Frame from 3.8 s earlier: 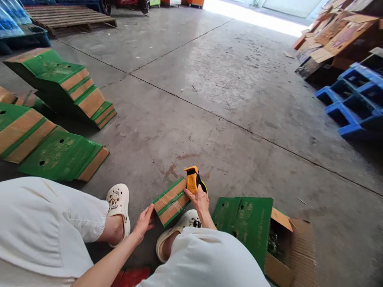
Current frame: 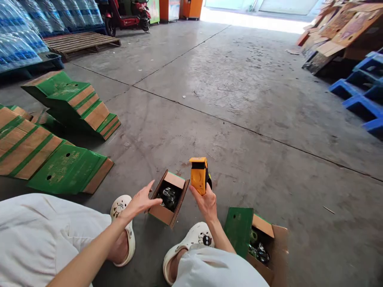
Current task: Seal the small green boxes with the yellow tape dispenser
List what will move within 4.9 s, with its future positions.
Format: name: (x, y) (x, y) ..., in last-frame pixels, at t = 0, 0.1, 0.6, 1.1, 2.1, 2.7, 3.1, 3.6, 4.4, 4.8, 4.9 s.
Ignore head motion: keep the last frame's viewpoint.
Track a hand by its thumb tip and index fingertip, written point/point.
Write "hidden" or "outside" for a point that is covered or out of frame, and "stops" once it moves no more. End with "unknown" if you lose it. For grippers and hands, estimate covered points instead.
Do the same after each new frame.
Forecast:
yellow tape dispenser: (199, 175) (195, 166) (200, 205) (198, 197) (196, 202) (191, 187) (186, 190) (187, 190) (183, 193) stops
small green cardboard box: (168, 198) (168, 198) (169, 208) (167, 207) (166, 213) (166, 211) (166, 211) (165, 209) stops
left hand: (158, 197)/(152, 182) (155, 202)/(148, 189) (154, 193)/(157, 191) (153, 201)/(151, 184) (156, 198)/(156, 190) (154, 201)/(154, 191) (166, 220)/(166, 203) (171, 220)/(172, 204) (173, 205)/(171, 189) (158, 206)/(151, 190) (157, 210)/(149, 191)
right hand: (190, 185)/(197, 186) (188, 179)/(195, 179) (195, 207)/(198, 213) (186, 207)/(195, 207) (187, 208)/(193, 212) (186, 201)/(190, 195) (181, 205)/(184, 198) (182, 204)/(187, 198) (180, 206)/(182, 197) (180, 210)/(181, 199) (180, 211)/(181, 199)

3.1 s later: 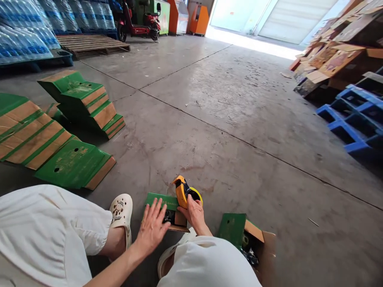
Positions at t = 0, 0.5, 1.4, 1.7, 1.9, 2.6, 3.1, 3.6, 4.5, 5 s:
yellow tape dispenser: (186, 194) (186, 193) (183, 197) (182, 198) (181, 198) (197, 203) (197, 203) (198, 203) (197, 198) (196, 196)
left hand: (166, 221)/(166, 205) (171, 221)/(173, 205) (172, 207)/(171, 192) (158, 207)/(153, 191) (157, 211)/(151, 191) (156, 211)/(151, 191) (160, 220)/(158, 196) (168, 225)/(167, 195) (173, 226)/(176, 198) (166, 224)/(169, 197)
right hand: (180, 208)/(184, 202) (181, 207)/(186, 201) (179, 208)/(182, 200) (179, 213)/(181, 202) (178, 213)/(180, 202) (191, 211)/(195, 212) (190, 212)/(192, 210) (189, 211)/(190, 209) (186, 205)/(196, 203) (186, 204)/(194, 203)

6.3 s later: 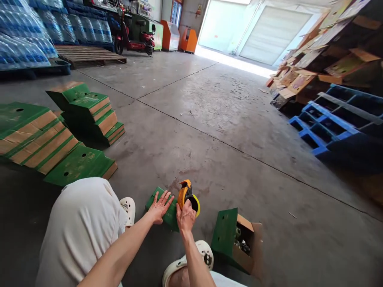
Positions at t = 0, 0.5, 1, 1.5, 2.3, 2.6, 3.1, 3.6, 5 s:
yellow tape dispenser: (187, 197) (182, 200) (201, 214) (202, 226) (175, 202) (174, 200) (173, 200) (177, 201) (192, 211)
left hand: (158, 221)/(174, 198) (159, 208)/(157, 185) (158, 205)/(160, 188) (158, 206)/(161, 196) (157, 203)/(152, 191) (156, 203)/(154, 193) (159, 208)/(152, 190) (157, 208)/(154, 192) (158, 209)/(156, 193)
right hand: (178, 205)/(184, 202) (174, 207)/(178, 204) (190, 211)/(195, 216) (186, 212)/(189, 213) (166, 205)/(173, 203) (166, 207)/(173, 204) (167, 211)/(172, 202) (170, 229)/(175, 202) (183, 214)/(189, 212)

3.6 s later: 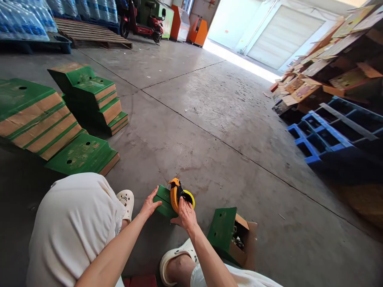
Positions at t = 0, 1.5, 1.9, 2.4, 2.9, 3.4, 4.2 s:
yellow tape dispenser: (180, 196) (195, 207) (197, 214) (197, 211) (199, 211) (201, 218) (179, 199)
small green cardboard box: (168, 203) (173, 207) (175, 208) (174, 208) (172, 205) (173, 206) (170, 207)
left hand: (161, 202)/(159, 185) (161, 202)/(160, 186) (161, 202)/(160, 187) (163, 212)/(173, 198) (170, 224)/(182, 199) (171, 225)/(183, 199) (171, 224)/(178, 202)
right hand: (172, 222)/(178, 197) (186, 209)/(191, 208) (188, 211)/(191, 212) (187, 214)/(195, 212) (188, 211)/(195, 211) (192, 215)/(192, 219) (187, 194)/(183, 201)

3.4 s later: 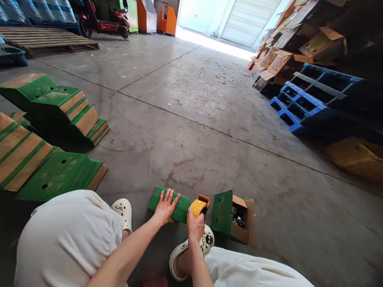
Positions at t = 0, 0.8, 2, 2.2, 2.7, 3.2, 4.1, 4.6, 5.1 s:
yellow tape dispenser: (199, 208) (172, 196) (174, 199) (174, 199) (172, 198) (177, 201) (174, 198) (175, 199) (173, 202)
left hand: (172, 222)/(179, 194) (172, 221)/(175, 197) (160, 189)/(159, 194) (160, 190)/(159, 194) (157, 189)/(158, 191) (142, 186)/(144, 187) (153, 190)/(151, 187) (155, 201)/(157, 180) (155, 210)/(160, 187)
right hand: (191, 207)/(192, 211) (178, 190)/(177, 197) (181, 200)/(175, 202) (181, 200)/(175, 202) (178, 200)/(174, 203) (183, 203)/(185, 208) (178, 199)/(181, 206) (177, 198)/(179, 203) (189, 219)/(191, 220)

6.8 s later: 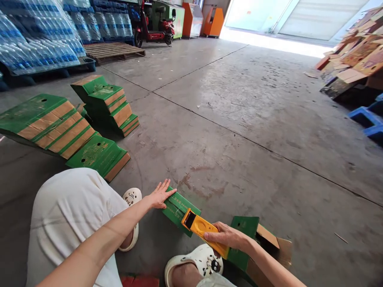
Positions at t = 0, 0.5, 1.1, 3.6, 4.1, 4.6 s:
yellow tape dispenser: (204, 232) (206, 234) (207, 234) (208, 227) (215, 227) (226, 225)
left hand: (163, 209)/(176, 190) (169, 227)/(180, 195) (168, 223)/(181, 197) (176, 227)/(195, 210) (172, 201)/(172, 185) (165, 188)/(162, 190)
right hand: (204, 234)/(209, 242) (207, 239)/(211, 245) (203, 238)/(209, 242) (196, 224)/(204, 229) (208, 226)/(217, 229) (217, 225)/(232, 228)

